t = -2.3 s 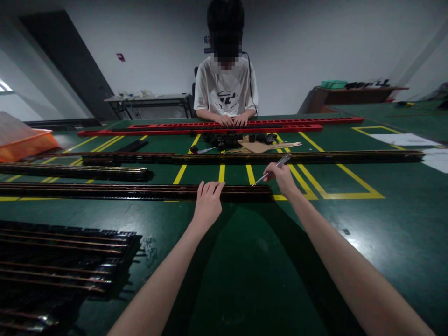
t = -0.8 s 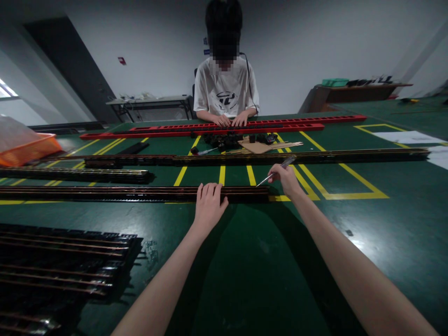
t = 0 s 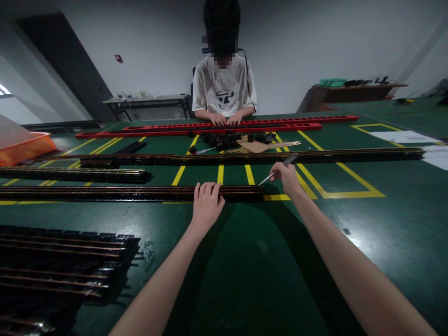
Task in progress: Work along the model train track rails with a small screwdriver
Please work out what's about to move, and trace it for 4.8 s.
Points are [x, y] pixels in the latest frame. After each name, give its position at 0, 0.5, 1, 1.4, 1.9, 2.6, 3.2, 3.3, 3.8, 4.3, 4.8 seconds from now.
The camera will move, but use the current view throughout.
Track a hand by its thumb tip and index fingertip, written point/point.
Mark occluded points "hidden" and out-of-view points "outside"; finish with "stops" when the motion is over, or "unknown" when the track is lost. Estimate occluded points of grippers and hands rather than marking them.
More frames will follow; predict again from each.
small screwdriver: [279, 170] [278, 169] [261, 171] [238, 189] [240, 189] [250, 191] [250, 190] [250, 189] [268, 185] [261, 188] [270, 186]
long black track with copper rails: [116, 193] [120, 193] [114, 194] [108, 194] [113, 196] [129, 194] [132, 194] [135, 194] [151, 192] [150, 192] [163, 193]
right hand: [273, 167]/[273, 173] [272, 166]/[272, 172] [253, 165]/[251, 163] [228, 191]/[233, 190] [227, 195]/[236, 191] [238, 195]/[244, 190] [242, 196]/[244, 189] [243, 196]/[243, 187] [262, 196]/[262, 186] [255, 194]/[255, 187] [263, 196]/[262, 185]

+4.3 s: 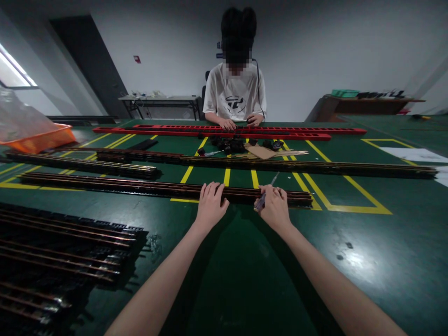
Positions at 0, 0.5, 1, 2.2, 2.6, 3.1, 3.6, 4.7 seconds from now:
long black track with copper rails: [160, 189] [172, 190] [171, 190] [197, 191] [211, 192] [213, 193] [228, 195] [243, 196]
right hand: [260, 199]/[259, 192] [267, 202]/[267, 191] [261, 202]/[260, 191] [263, 202]/[264, 193] [268, 200]/[268, 191] stops

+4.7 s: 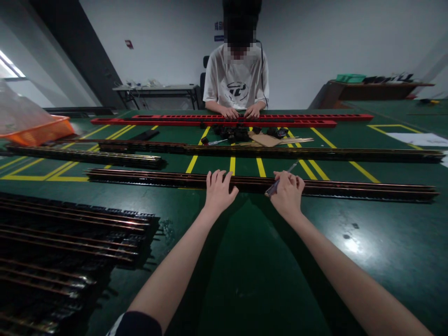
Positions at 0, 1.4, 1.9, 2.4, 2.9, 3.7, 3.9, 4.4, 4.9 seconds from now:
small screwdriver: [279, 181] [279, 183] [284, 184] [281, 184] [292, 186] [298, 187] [308, 189] [338, 191] [326, 169]
long black track with copper rails: [250, 184] [276, 187] [285, 187] [287, 187] [300, 189] [311, 191] [311, 192] [315, 189] [303, 168]
left hand: [236, 185]/[232, 173] [236, 185]/[232, 173] [237, 186]/[233, 174] [238, 186]/[234, 175] [238, 186]/[234, 174] [238, 187]/[235, 177] [239, 187]/[234, 177] [242, 185]/[235, 176] [242, 168]/[236, 160]
right hand: [275, 188]/[274, 180] [275, 191]/[273, 181] [280, 188]/[282, 180] [276, 192]/[276, 180] [285, 193]/[285, 178] [292, 197]/[291, 185] [303, 195]/[304, 186] [333, 190]/[331, 189] [321, 170]/[319, 169]

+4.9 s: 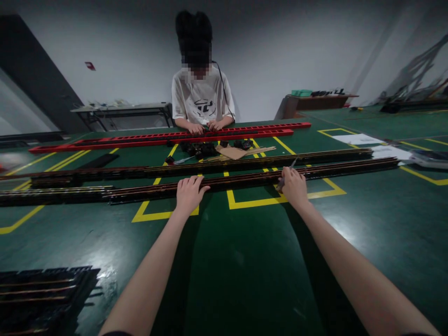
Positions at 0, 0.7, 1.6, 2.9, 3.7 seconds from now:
long black track with copper rails: [266, 178] [272, 175] [261, 171] [252, 173] [248, 175]
left hand: [208, 186]/[203, 178] [217, 181]/[213, 175] [214, 176]/[208, 165] [215, 170]/[207, 164] [209, 174]/[204, 165]
right hand: [283, 178]/[281, 177] [283, 175]/[287, 170] [283, 175]/[283, 161] [285, 181]/[282, 166] [288, 181]/[289, 174]

